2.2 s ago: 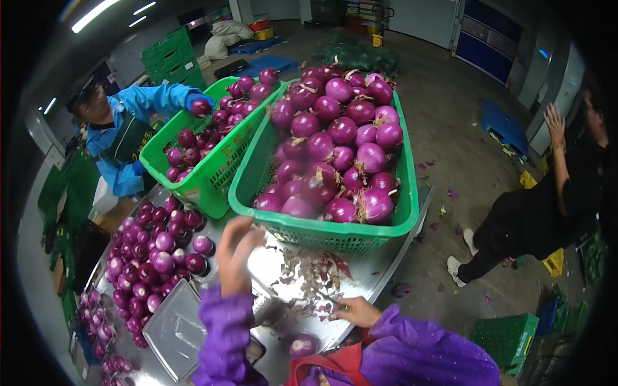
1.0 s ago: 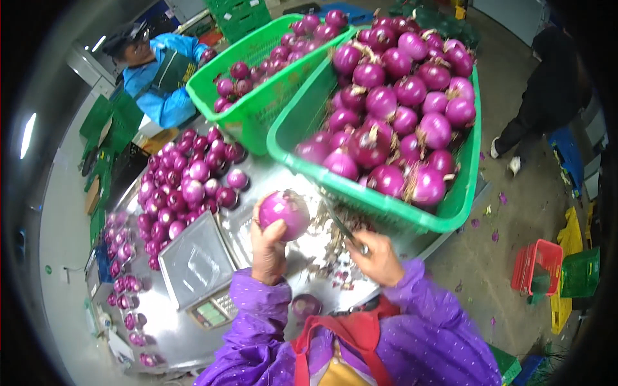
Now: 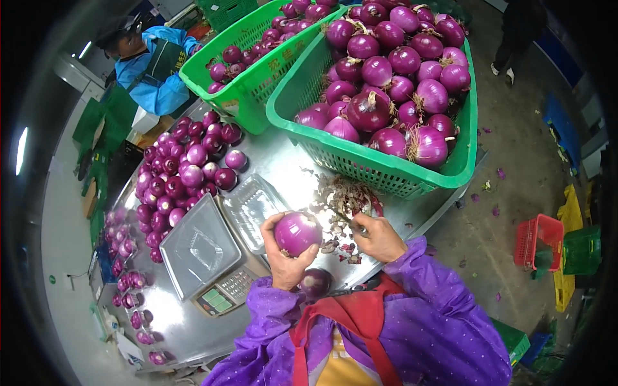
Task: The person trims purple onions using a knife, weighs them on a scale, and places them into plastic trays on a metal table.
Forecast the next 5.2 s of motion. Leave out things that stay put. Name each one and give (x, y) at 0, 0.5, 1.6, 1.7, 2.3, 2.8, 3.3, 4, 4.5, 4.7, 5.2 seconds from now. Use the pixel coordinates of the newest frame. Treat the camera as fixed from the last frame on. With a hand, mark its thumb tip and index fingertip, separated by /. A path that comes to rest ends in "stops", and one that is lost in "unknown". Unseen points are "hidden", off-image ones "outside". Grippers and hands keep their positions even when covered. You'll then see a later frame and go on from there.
curved knife: (346, 219) (303, 229) (332, 202) (333, 201) (345, 214) (324, 221) (327, 235) (351, 226) (363, 238) (359, 239) (358, 243)
purple onion: (297, 234) (292, 240) (308, 259) (306, 258) (311, 254) (299, 245) (294, 247) (302, 262) (191, 245) stops
left hand: (317, 244)/(280, 216) (317, 248)/(273, 221) (280, 240)/(314, 235) (275, 238)/(316, 234) (294, 234)/(327, 238) (321, 262)/(292, 226) (314, 260)/(290, 232) (272, 246)/(313, 244) (208, 247)/(185, 238) (196, 236)/(175, 221) (366, 133)/(381, 98)
right hand: (356, 235)/(354, 227) (326, 244)/(324, 230) (336, 219)/(334, 212) (343, 219)/(342, 208) (339, 219)/(338, 212) (327, 231)/(317, 240) (339, 244)/(337, 234) (363, 239)/(363, 233) (366, 249)/(367, 245) (363, 251)/(363, 245) (359, 255)/(361, 249)

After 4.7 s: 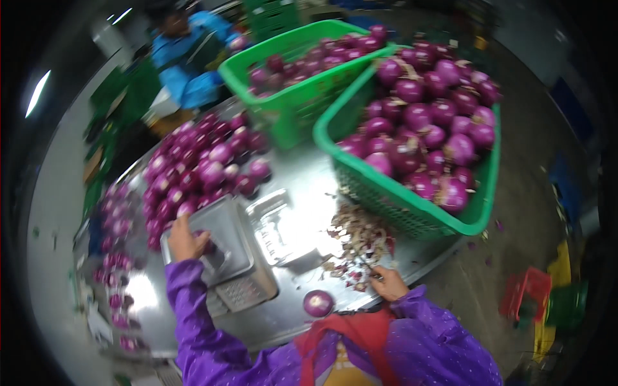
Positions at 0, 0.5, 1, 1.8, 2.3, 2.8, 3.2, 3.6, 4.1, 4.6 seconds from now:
curved knife: (368, 268) (366, 272) (376, 265) (345, 237) (352, 249) (368, 249) (349, 233) (383, 226) (358, 231) (342, 259)
large dark purple onion: (408, 152) (409, 155) (338, 190) (342, 249) (326, 246) (322, 255) (328, 253) (343, 267) (323, 269) (331, 264)
left hand: (209, 231)/(190, 211) (402, 173)/(420, 143) (336, 203)/(329, 167) (344, 261)/(334, 227) (336, 264)/(310, 220) (339, 273)/(306, 229) (346, 274)/(316, 231) (351, 282)/(342, 242) (335, 280)/(314, 252) (347, 279)/(318, 247)
right hand: (370, 280)/(370, 274) (366, 283)/(367, 278) (370, 271)/(370, 267) (366, 258)/(369, 247) (366, 262)/(367, 250) (372, 260)/(371, 254) (346, 256)/(350, 245) (370, 246)/(363, 238) (349, 258)/(350, 249) (366, 268)/(365, 259)

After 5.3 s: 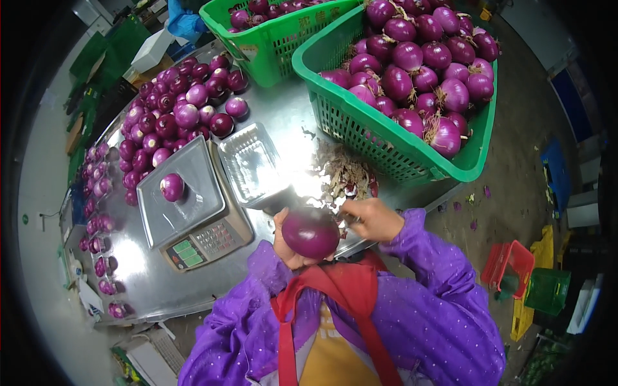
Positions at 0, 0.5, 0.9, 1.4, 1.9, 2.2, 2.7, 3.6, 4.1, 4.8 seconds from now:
curved knife: (342, 215) (346, 214) (334, 246) (370, 199) (255, 184) (168, 184) (176, 168) (297, 184) (193, 204) (201, 185)
purple onion: (173, 187) (173, 187) (173, 187) (173, 187) (173, 187) (176, 186) (181, 184) (175, 188) (185, 183) (185, 184)
large dark purple onion: (310, 232) (315, 233) (315, 265) (275, 247) (182, 204) (187, 200) (192, 205) (191, 209) (185, 211) (194, 200)
left hand: (280, 211)/(322, 212) (282, 203)/(324, 209) (322, 267)/(319, 249) (268, 243)/(266, 225) (193, 202)/(170, 203) (202, 200)/(177, 199) (206, 210)/(178, 201) (179, 203)/(166, 195) (188, 178)/(175, 172) (188, 194)/(174, 175)
right hand: (352, 222)/(352, 214) (350, 220)/(336, 194) (341, 262)/(341, 259) (374, 213)/(370, 204) (249, 190)/(245, 181) (182, 185)/(170, 182) (179, 178)/(178, 175) (308, 198)/(303, 189) (199, 222)/(186, 194) (196, 202)/(198, 180)

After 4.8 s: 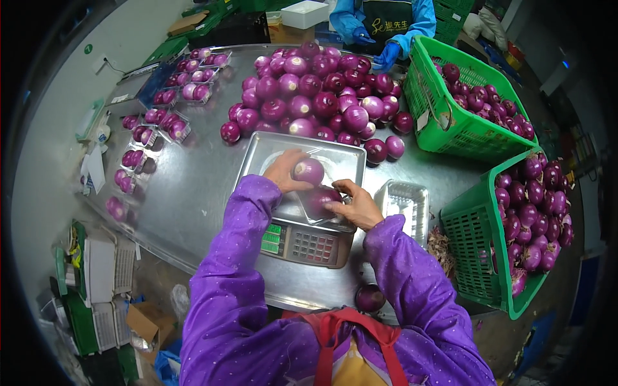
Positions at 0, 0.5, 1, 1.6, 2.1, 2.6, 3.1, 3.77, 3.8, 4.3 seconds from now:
curved knife: (337, 193) (325, 185) (325, 183) (359, 187) (360, 194) (360, 202) (331, 183) (202, 215) (202, 214) (328, 215)
purple onion: (308, 173) (305, 172) (305, 175) (295, 181) (286, 182) (286, 182) (274, 183) (164, 222) (161, 224) (156, 151)
large dark purple onion: (323, 202) (322, 202) (320, 201) (316, 193) (316, 193) (316, 193) (294, 186) (173, 209) (171, 210) (168, 148)
clear plastic tray: (316, 191) (313, 191) (313, 192) (309, 194) (302, 189) (302, 189) (285, 188) (172, 218) (170, 219) (165, 151)
left hand: (308, 185)/(304, 156) (304, 186)/(303, 157) (299, 191)/(312, 159) (294, 193)/(295, 164) (295, 191)/(289, 154) (224, 168)/(217, 158) (279, 186)/(262, 172) (189, 220)/(165, 224) (189, 217)/(163, 224) (179, 150)/(158, 150)
right hand: (324, 205)/(332, 184) (322, 215)/(328, 185) (321, 213)/(329, 180) (339, 192)/(348, 180) (346, 190)/(347, 193) (357, 193)/(356, 193) (315, 193)/(315, 197) (196, 227)/(202, 224) (197, 228)/(203, 224) (313, 236)/(313, 233)

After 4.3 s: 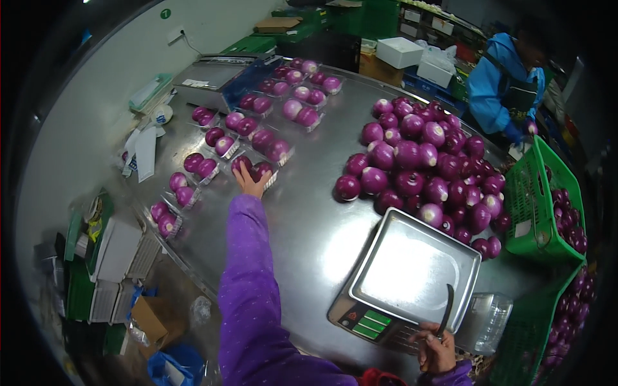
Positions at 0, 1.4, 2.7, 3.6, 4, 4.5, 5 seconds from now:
curved knife: (445, 317) (461, 383) (449, 383) (513, 365) (483, 368) (466, 377) (500, 368)
purple onion: (241, 167) (352, 258) hidden hidden hidden hidden hidden
large dark purple onion: (262, 172) (371, 255) hidden hidden hidden hidden hidden
purple onion: (562, 325) (562, 325) (562, 311) (491, 379) (495, 378) stops
clear plastic tray: (254, 172) (362, 259) hidden hidden hidden hidden hidden
clear plastic tray: (485, 323) (498, 325) (489, 324) stops
left hand: (269, 175)/(240, 163) (471, 346)/(475, 344) (566, 316)/(560, 295) (488, 376)/(485, 360) (489, 377)/(488, 358) (481, 385)/(490, 353) outside/(492, 361)
right hand: (429, 335)/(422, 327) (457, 384)/(455, 382) outside (502, 372)/(502, 366) (475, 383)/(481, 377) (461, 385)/(460, 382) (490, 371)/(483, 368)

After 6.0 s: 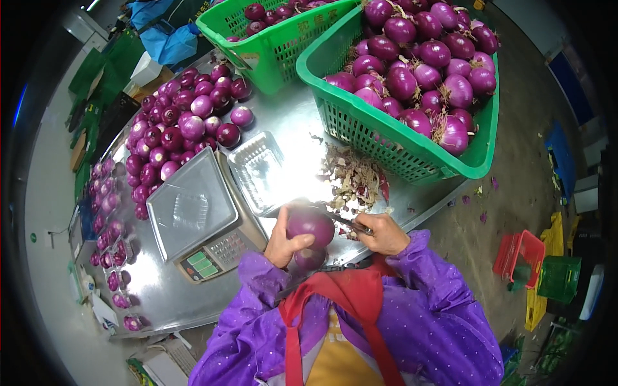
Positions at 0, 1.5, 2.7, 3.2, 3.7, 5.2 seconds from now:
curved knife: (343, 221) (351, 226) (333, 171) (366, 199) (343, 193) (322, 191)
purple onion: (310, 228) (174, 200) stops
purple onion: (400, 30) (400, 30) (326, 180) (309, 195) (306, 203) (305, 228)
left hand: (311, 235)/(306, 206) (345, 60)/(329, 30) (334, 186)/(319, 158) (327, 216)/(291, 172) (318, 223)/(300, 183) (280, 222)/(321, 232)
right hand: (357, 234)/(356, 226) (357, 243)/(354, 237) (360, 189)/(359, 177) (369, 207)/(369, 199) (343, 196)/(346, 186) (316, 220)/(314, 207)

